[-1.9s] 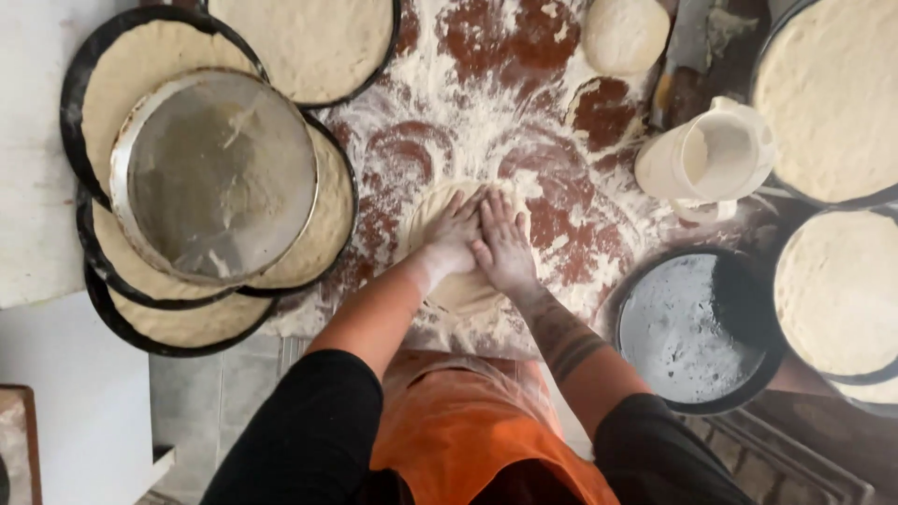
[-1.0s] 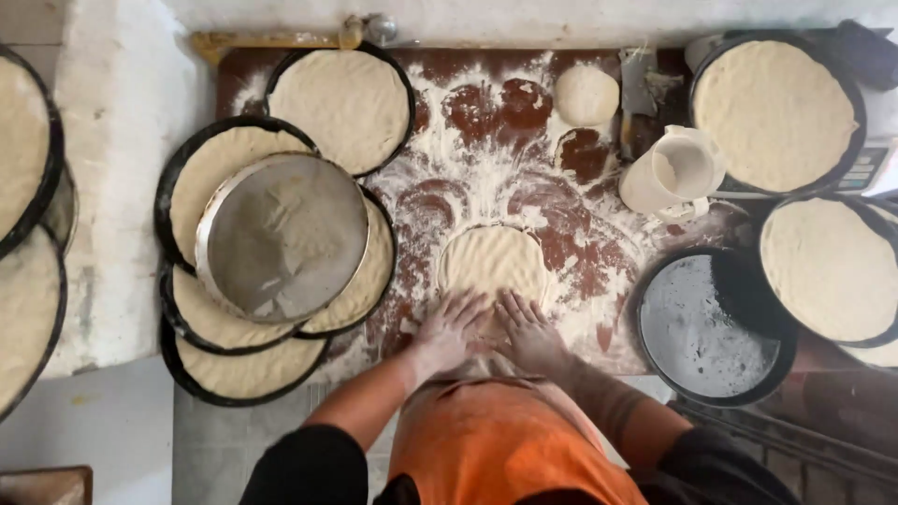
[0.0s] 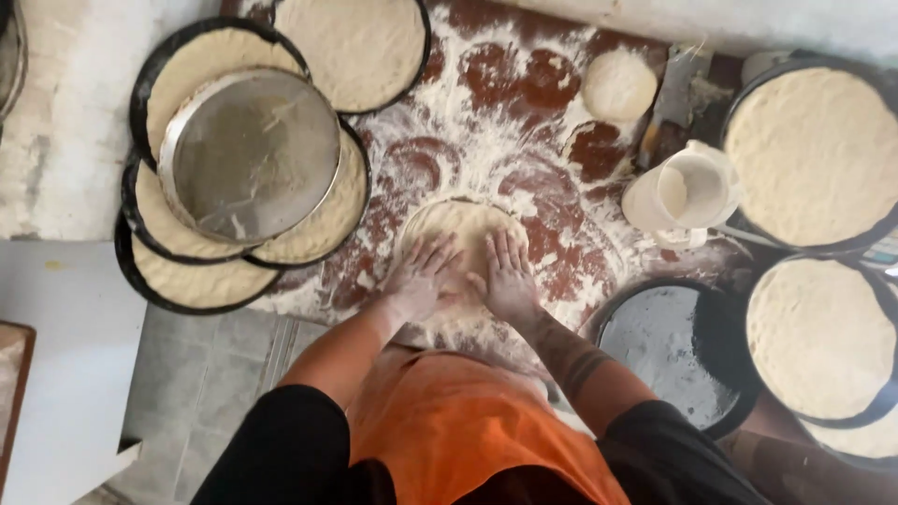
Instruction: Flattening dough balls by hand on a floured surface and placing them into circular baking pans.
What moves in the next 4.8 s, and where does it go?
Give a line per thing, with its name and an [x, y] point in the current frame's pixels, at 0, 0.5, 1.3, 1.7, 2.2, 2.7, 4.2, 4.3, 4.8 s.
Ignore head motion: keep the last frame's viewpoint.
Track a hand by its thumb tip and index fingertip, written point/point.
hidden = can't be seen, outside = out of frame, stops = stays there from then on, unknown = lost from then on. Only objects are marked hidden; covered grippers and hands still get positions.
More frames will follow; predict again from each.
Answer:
flattened round of dough: [462, 258] [464, 254] [479, 228] [467, 245] [461, 258] [464, 253] [458, 271] [464, 263] [467, 256]
left hand: [458, 303]/[455, 259] [454, 323]/[460, 303] [433, 244]/[440, 227] [451, 268]/[446, 250] [458, 265]/[446, 227] [458, 308]/[458, 274] [474, 306]/[492, 281] [478, 325]/[500, 304] [455, 305]/[475, 279]
right hand: [462, 288]/[477, 246] [475, 316]/[481, 290] [517, 245]/[523, 222] [481, 272]/[491, 252] [462, 247]/[476, 208] [489, 285]/[496, 250] [477, 323]/[493, 293] [502, 331]/[509, 315] [636, 400]/[629, 407]

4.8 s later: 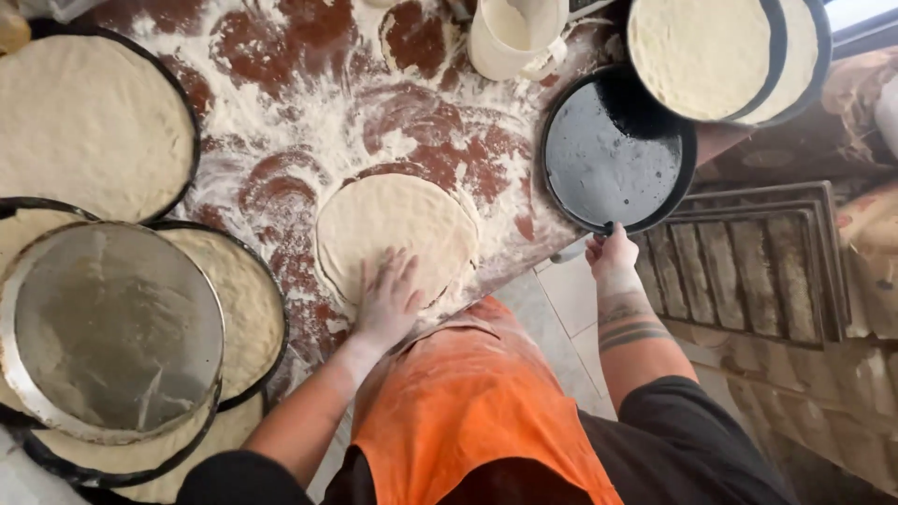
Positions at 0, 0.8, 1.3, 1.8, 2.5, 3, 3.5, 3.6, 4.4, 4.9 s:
flattened round of dough: [396, 243] [401, 240] [453, 251] [381, 242] [533, 243] [659, 140] [598, 159] [612, 148] [594, 156] [596, 151]
black round baking pan: [617, 150] [587, 158] stops
left hand: [423, 290]/[419, 256] [365, 272]/[351, 269] [477, 337]/[477, 316] [416, 212]/[407, 226] [445, 244]/[485, 242] [567, 132]/[586, 126] [541, 187]/[534, 179] [567, 195]/[566, 171] [603, 137]/[595, 106] [601, 140]/[592, 97]
right hand: [615, 223]/[614, 232] [470, 255]/[466, 265] [412, 244]/[421, 243] [444, 231]/[447, 227] [651, 224]/[621, 219] [776, 141]/[750, 132] [672, 197]/[675, 191] [670, 196]/[677, 185] [593, 139]/[613, 99] [604, 139]/[629, 107]

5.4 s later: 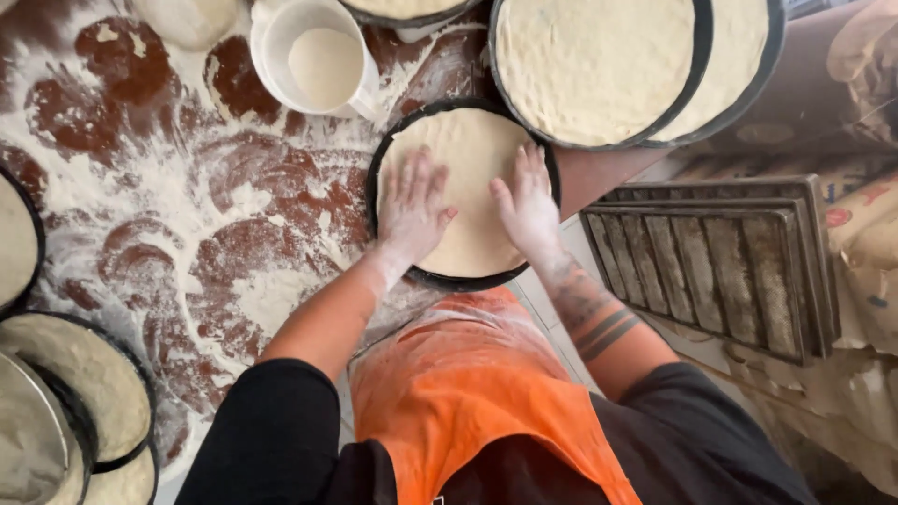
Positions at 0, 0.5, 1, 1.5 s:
left hand: [459, 216]/[449, 172] [492, 275]/[497, 228] [420, 249]/[404, 219] [429, 202]/[409, 163]
right hand: [489, 191]/[519, 156] [528, 238]/[530, 220] [419, 315]/[420, 276] [425, 199]/[435, 153]

